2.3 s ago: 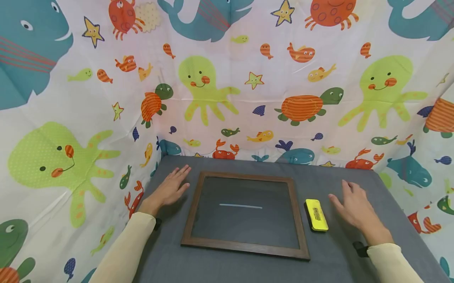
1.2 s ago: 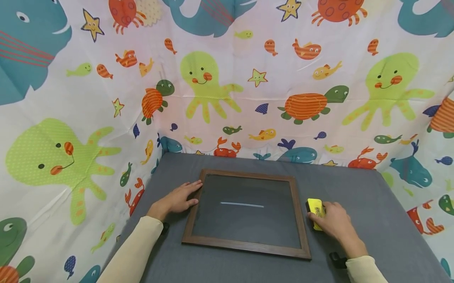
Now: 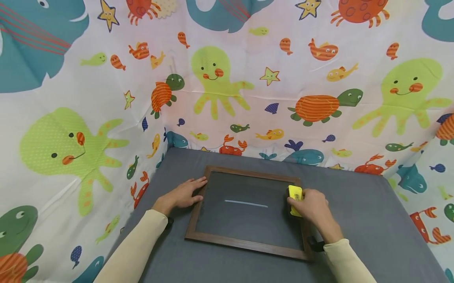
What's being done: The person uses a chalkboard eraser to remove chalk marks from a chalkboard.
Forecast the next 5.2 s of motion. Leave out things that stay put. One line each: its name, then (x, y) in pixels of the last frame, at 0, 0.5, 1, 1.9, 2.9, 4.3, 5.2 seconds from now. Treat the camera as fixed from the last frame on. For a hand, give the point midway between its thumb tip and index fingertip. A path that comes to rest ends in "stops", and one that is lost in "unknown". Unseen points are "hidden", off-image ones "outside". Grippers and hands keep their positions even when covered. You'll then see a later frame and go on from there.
yellow chalkboard eraser: (296, 200) (282, 202) (280, 205) (244, 200) (223, 197) (235, 200) (265, 203)
right hand: (296, 199) (282, 201) (280, 204) (245, 196) (224, 193) (238, 195) (266, 200)

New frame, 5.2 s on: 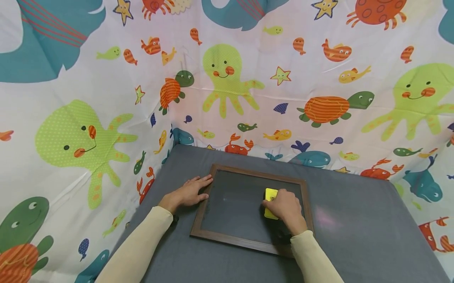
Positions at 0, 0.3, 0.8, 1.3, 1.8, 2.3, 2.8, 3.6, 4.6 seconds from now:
yellow chalkboard eraser: (271, 204) (280, 205) (287, 207) (287, 207) (284, 206) (274, 203) (260, 200) (238, 195) (227, 194)
right hand: (273, 201) (281, 203) (289, 205) (288, 204) (286, 203) (275, 201) (261, 197) (239, 194) (229, 194)

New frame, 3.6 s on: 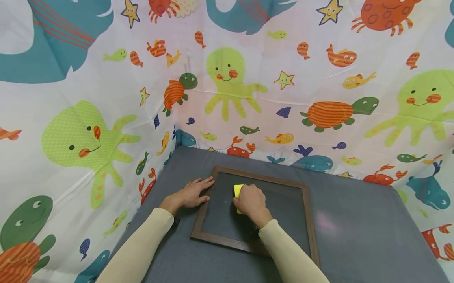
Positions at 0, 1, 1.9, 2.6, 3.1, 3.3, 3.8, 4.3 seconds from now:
yellow chalkboard eraser: (240, 198) (229, 196) (228, 209) (231, 216) (243, 203) (253, 194) (277, 179) (312, 178)
right hand: (240, 197) (230, 196) (230, 208) (233, 213) (245, 200) (254, 194) (278, 179) (312, 177)

